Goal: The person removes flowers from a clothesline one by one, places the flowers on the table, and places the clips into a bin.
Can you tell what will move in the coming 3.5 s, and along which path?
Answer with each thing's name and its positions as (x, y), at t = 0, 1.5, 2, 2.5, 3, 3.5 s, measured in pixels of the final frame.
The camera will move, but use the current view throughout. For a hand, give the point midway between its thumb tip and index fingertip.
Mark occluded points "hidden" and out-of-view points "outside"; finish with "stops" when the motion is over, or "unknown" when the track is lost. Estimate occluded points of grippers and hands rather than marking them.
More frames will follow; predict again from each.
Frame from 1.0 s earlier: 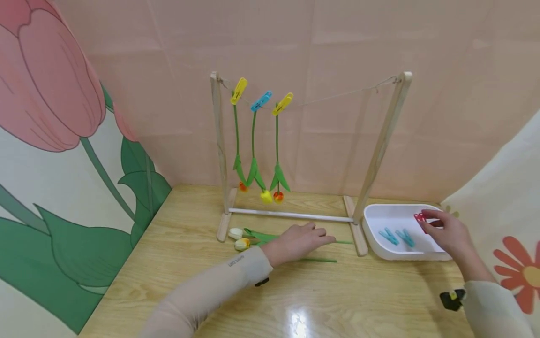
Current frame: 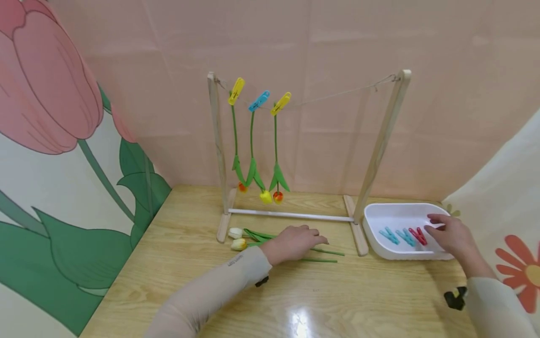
left hand: (329, 244) (299, 178) (289, 161) (285, 146) (287, 136) (288, 136)
right hand: (437, 222) (390, 163) (367, 141) (352, 121) (332, 103) (313, 95)

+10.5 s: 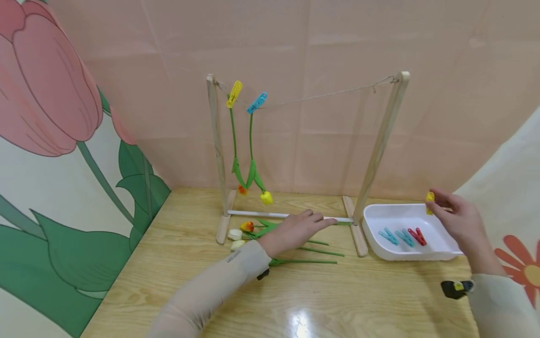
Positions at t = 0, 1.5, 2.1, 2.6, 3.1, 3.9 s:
orange-red tulip: (291, 225) (287, 237) stops
yellow clothespin: (430, 202) (430, 239) stops
left hand: (332, 224) (333, 232) (330, 222) (316, 204) (297, 180) (271, 150)
right hand: (438, 196) (451, 219) (428, 197) (401, 174) (367, 151) (338, 118)

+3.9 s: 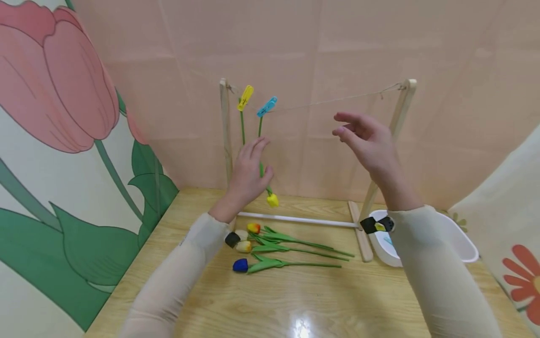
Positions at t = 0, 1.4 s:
left hand: (279, 152) (269, 135)
right hand: (346, 123) (296, 100)

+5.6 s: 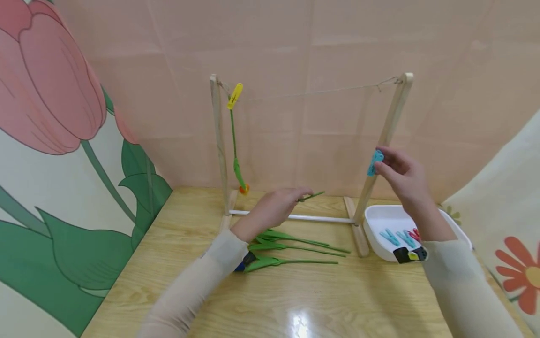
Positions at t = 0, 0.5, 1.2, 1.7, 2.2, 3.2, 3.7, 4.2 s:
yellow tulip: (280, 207) (283, 218) (285, 227) (288, 231) (289, 234) (289, 246) stops
blue clothespin: (375, 162) (392, 175) (396, 190) (397, 202) (397, 207) (387, 227) stops
left hand: (316, 198) (325, 207) (331, 221) (334, 227) (335, 231) (338, 240) (332, 230) (319, 215)
right hand: (386, 157) (400, 169) (405, 185) (406, 196) (404, 202) (401, 205) (403, 193) (400, 173)

